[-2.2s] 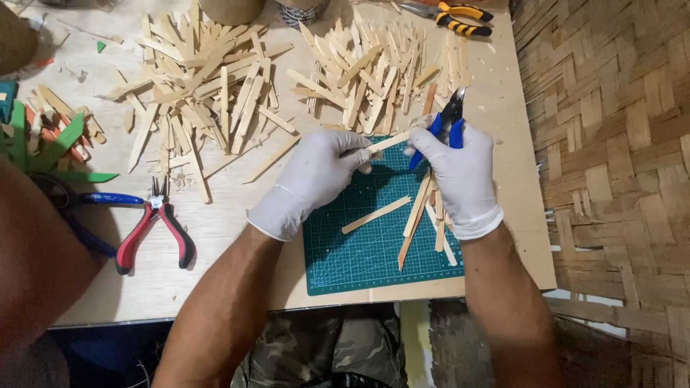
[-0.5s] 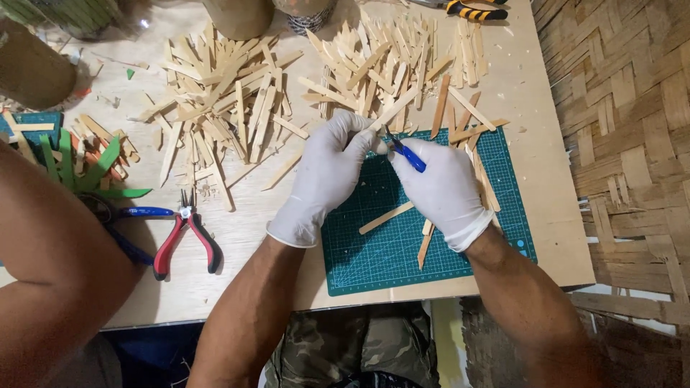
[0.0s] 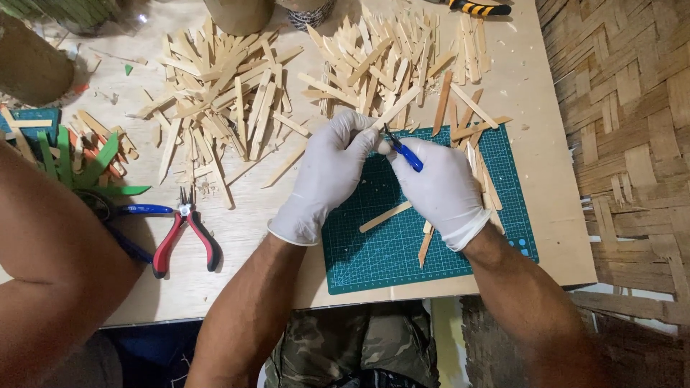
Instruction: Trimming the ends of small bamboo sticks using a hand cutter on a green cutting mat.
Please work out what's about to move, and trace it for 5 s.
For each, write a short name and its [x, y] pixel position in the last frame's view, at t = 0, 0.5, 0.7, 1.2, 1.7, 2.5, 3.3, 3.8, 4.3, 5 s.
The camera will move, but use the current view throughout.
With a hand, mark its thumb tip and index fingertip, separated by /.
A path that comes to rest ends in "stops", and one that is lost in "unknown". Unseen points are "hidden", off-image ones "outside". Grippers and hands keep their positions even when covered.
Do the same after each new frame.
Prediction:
blue-handled hand cutter: [400, 149] [396, 148] [396, 147] [397, 144] [400, 144] [407, 150] [409, 151] [406, 152] [411, 153] [413, 153]
pale flat bamboo stick: [395, 109] [393, 106] [396, 106] [396, 106] [389, 102] [390, 127] [392, 134] [390, 136] [393, 137] [398, 138]
left hand: [379, 130]/[385, 129] [381, 130]/[387, 129] [378, 130]/[385, 130] [373, 130]/[380, 130] [373, 125]/[380, 125] [369, 141]/[377, 152] [370, 147]/[374, 167] [371, 145]/[376, 160] [372, 146]/[378, 163] [376, 148]/[385, 157]
right hand: [398, 152]/[393, 154] [387, 160]/[393, 164] [389, 156]/[397, 165] [386, 142]/[403, 164] [391, 138]/[399, 152] [395, 154]/[403, 134] [396, 151]/[421, 156] [409, 148]/[412, 159] [437, 118]/[412, 147] [442, 116]/[416, 149]

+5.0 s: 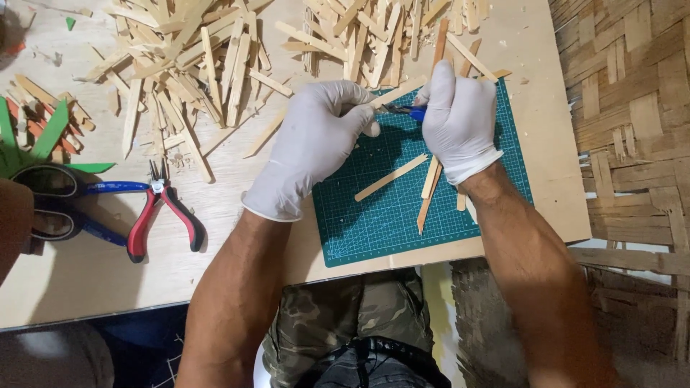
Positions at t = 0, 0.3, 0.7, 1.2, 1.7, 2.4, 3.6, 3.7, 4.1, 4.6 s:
blue-handled hand cutter: [411, 111] [411, 109] [453, 85] [482, 48] [532, 38] [511, 46] [419, 92] [412, 91] [434, 81] [454, 69]
pale flat bamboo stick: [396, 94] [395, 91] [391, 69] [401, 90] [414, 48] [396, 57] [353, 73] [353, 74] [367, 68] [374, 74]
left hand: [371, 106]/[381, 116] [373, 116]/[378, 110] [370, 98]/[378, 80] [380, 111]/[386, 103] [362, 74]/[345, 51] [393, 89]/[397, 81] [362, 61]/[358, 67] [355, 58]/[354, 66] [368, 51]/[366, 46] [343, 57]/[340, 33]
right hand: [443, 66]/[413, 108] [444, 60]/[416, 106] [523, 83]/[426, 75] [419, 65]/[431, 73] [466, 34]/[478, 38] [447, 42]/[454, 48] [373, 106]/[382, 91] [367, 101]/[379, 91] [386, 100]/[395, 100] [402, 103]/[415, 106]

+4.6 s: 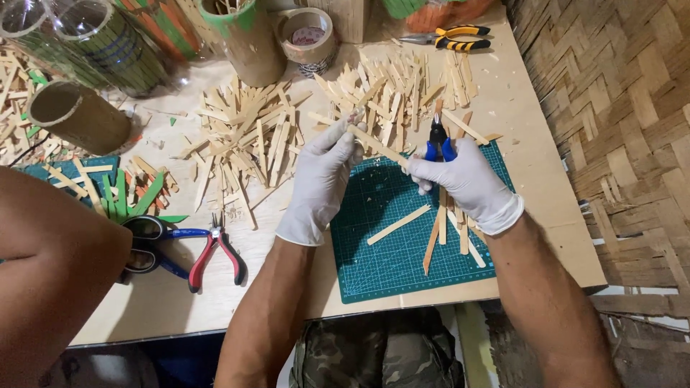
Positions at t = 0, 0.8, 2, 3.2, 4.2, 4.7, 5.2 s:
blue-handled hand cutter: [438, 139] [439, 141] [429, 162] [404, 163] stops
pale flat bamboo stick: [377, 145] [384, 153] [404, 188] [385, 136] stops
left hand: [353, 135]/[353, 118] [360, 137]/[354, 125] [397, 190]/[402, 185] [379, 147]/[383, 145] stops
right hand: [399, 165]/[410, 167] [401, 167]/[412, 170] [415, 191]/[424, 196] [393, 163]/[399, 167] [391, 160]/[401, 179] [423, 131]/[399, 173] [424, 134]/[407, 172]

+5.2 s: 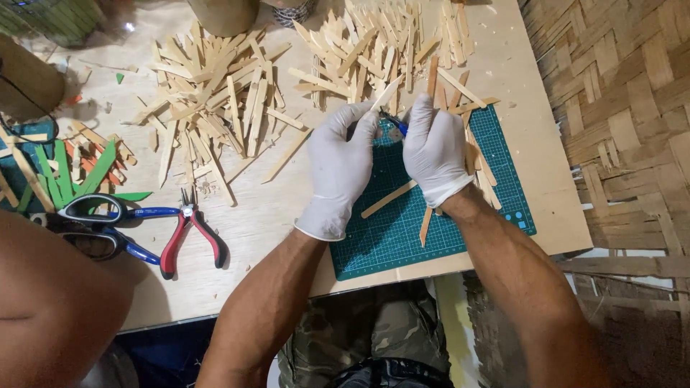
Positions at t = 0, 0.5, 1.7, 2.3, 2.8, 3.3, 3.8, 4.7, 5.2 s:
blue-handled hand cutter: [398, 124] [400, 121] [406, 132] [405, 131] [405, 131] [405, 132] [399, 134] [404, 133] [412, 123]
pale flat bamboo stick: [384, 97] [382, 97] [383, 110] [384, 113] [385, 114] [383, 114] [386, 116] [390, 117] [380, 99]
left hand: [374, 110]/[379, 104] [374, 111]/[376, 103] [371, 122]/[375, 112] [372, 126]/[375, 115] [371, 127]/[375, 115] [369, 130]/[373, 113] [369, 132]/[374, 119] [374, 131]/[381, 116] [372, 119]/[377, 108]
right hand: [428, 93]/[405, 137] [426, 90]/[410, 132] [396, 130]/[398, 115] [394, 133]/[400, 124] [391, 127]/[399, 123] [394, 131]/[404, 137] [404, 112]/[403, 143] [424, 98]/[419, 144] [398, 127]/[407, 135]

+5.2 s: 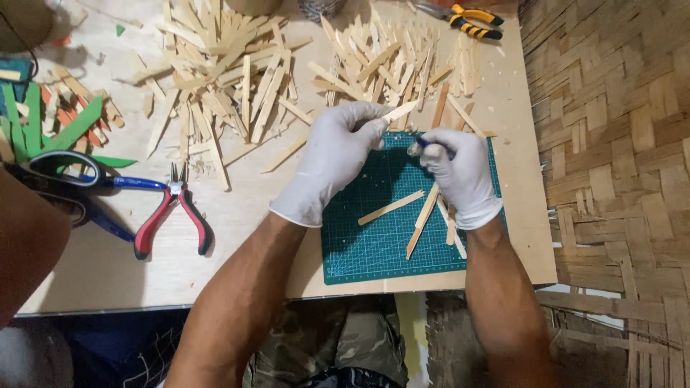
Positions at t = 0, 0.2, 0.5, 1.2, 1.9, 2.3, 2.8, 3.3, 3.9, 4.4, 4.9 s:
blue-handled hand cutter: [424, 141] [462, 122] [448, 122] [489, 114] [493, 114] [445, 129] [412, 145] [410, 146] [408, 149] [404, 145] [418, 142]
pale flat bamboo stick: [397, 112] [407, 119] [412, 130] [427, 128] [433, 129] [416, 89] [417, 91] [420, 93] [420, 95] [417, 92] [409, 94]
left hand: [387, 130]/[391, 120] [393, 133]/[398, 127] [399, 141]/[399, 140] [409, 152]/[406, 130] [410, 151]/[407, 140] [389, 122]/[387, 117] [390, 123]/[391, 118] [393, 126]/[393, 121] [388, 126]/[388, 121] [388, 126]/[389, 123] [383, 123]/[378, 106]
right hand: [413, 142]/[414, 152] [427, 127]/[427, 125] [404, 135]/[413, 140] [444, 117]/[452, 126] [445, 118]/[452, 127] [424, 123]/[423, 133] [401, 141]/[403, 139] [402, 145]/[402, 139] [400, 145]/[402, 160] [397, 139]/[406, 160] [412, 139]/[414, 137]

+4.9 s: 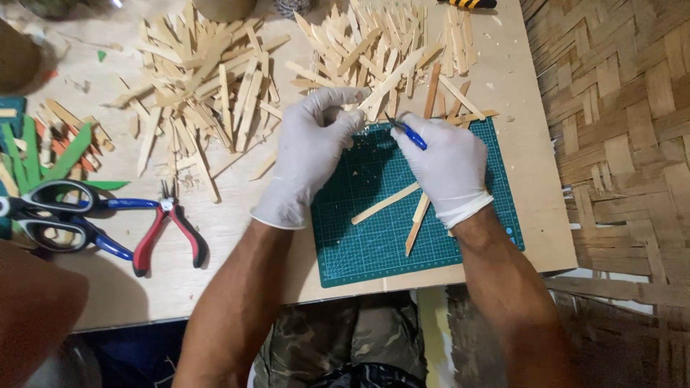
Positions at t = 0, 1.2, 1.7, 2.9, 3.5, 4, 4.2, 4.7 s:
blue-handled hand cutter: [406, 130] [402, 138] [401, 139] [483, 89] [466, 93] stops
pale flat bamboo stick: [390, 81] [399, 112] [400, 115] [407, 110] [407, 113] [404, 109] [405, 112] [412, 114]
left hand: [366, 115]/[360, 98] [367, 128]/[371, 128] [366, 130]/[372, 129] [374, 117]/[381, 103] [381, 126]/[384, 117] [377, 122]/[376, 115] [376, 122]/[378, 116] [390, 132]/[401, 111]
right hand: [399, 128]/[403, 125] [391, 136]/[399, 136] [392, 139]/[418, 151] [436, 90]/[453, 106] [422, 98]/[432, 101] [428, 98]/[436, 93] [428, 101]/[436, 96] [422, 100]/[434, 108]

